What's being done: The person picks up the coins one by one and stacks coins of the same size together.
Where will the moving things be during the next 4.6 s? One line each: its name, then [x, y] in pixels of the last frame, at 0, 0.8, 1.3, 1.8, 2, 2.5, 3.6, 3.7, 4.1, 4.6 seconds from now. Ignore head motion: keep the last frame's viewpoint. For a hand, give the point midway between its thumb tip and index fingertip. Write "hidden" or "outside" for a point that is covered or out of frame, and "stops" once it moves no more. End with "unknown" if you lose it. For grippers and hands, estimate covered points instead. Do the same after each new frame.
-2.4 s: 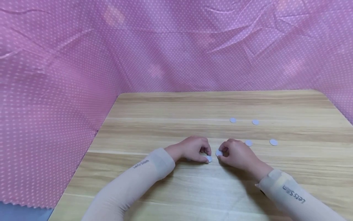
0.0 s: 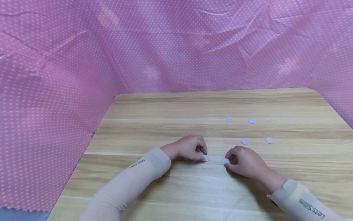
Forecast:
silver coin: [229, 119] [229, 119] [229, 119] [229, 119] [229, 119] [229, 119] [229, 121] [229, 121] [227, 122] [223, 135]
left hand: [203, 157] [201, 157] [203, 157] [207, 147] [209, 140] [216, 129] [228, 120] [228, 120] [226, 123] [221, 136]

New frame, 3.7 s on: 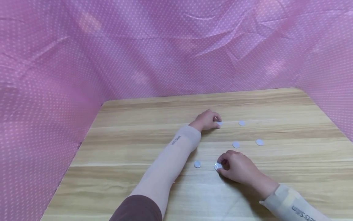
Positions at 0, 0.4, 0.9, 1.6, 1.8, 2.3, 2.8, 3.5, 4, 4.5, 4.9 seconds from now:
silver coin: [218, 166] [219, 165] [211, 170] [212, 170] [213, 170] hidden hidden hidden hidden hidden hidden
silver coin: [219, 124] [217, 125] [212, 141] [208, 159] [208, 163] [212, 168] [213, 167] [218, 165] [210, 172] stops
left hand: [218, 124] [216, 126] [211, 141] [207, 158] [206, 163] [209, 168] [210, 167] [215, 166] [210, 171] stops
right hand: [216, 167] [217, 166] [210, 170] [210, 170] [210, 170] [212, 169] [213, 168] [216, 166] [215, 170] [224, 167] [231, 158]

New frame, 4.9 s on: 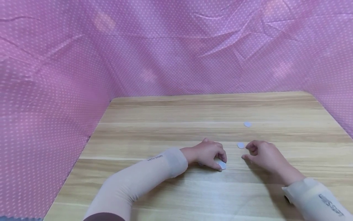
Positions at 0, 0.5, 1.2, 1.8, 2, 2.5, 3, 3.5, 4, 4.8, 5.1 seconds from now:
silver coin: [241, 145] [241, 145] [241, 147] [240, 148] [240, 148] [240, 151] [237, 157] [229, 163] [226, 164] stops
right hand: [241, 153] [239, 145] [238, 148] [237, 148] [237, 149] [237, 152] [234, 158] [227, 164] [224, 166] stops

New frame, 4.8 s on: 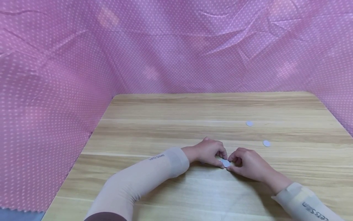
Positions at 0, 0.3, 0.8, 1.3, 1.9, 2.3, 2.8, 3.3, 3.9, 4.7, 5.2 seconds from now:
silver coin: [267, 144] [267, 144] [267, 144] [267, 144] [267, 144] [267, 144] [267, 144] [267, 144] [267, 144] [258, 148] [249, 153]
right hand: [225, 166] [225, 165] [225, 165] [233, 162] [241, 158] [244, 156] [249, 150] [254, 144] [263, 144] [256, 149] [247, 154]

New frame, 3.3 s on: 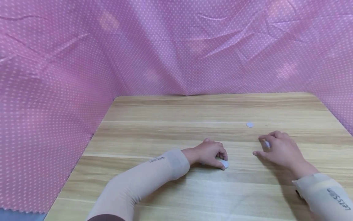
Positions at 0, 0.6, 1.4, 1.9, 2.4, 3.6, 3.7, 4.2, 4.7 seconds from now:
silver coin: [268, 144] [267, 145] [258, 149] [248, 153] [238, 158] [225, 160] [225, 160] [223, 161] [222, 163]
right hand: [253, 144] [263, 145] [255, 149] [246, 154] [236, 159] [224, 162] [223, 162] [221, 163] [221, 164]

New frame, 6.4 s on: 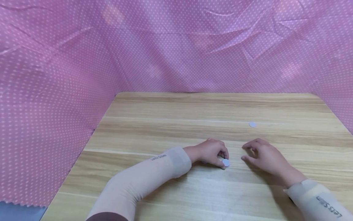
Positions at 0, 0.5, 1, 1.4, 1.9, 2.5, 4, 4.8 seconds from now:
silver coin: [253, 125] [253, 125] [253, 125] [253, 125] [253, 124] [252, 125] [246, 136] [241, 146]
right hand: [239, 152] [250, 143] [252, 132] [252, 128] [250, 124] [249, 126] [242, 137] [239, 147]

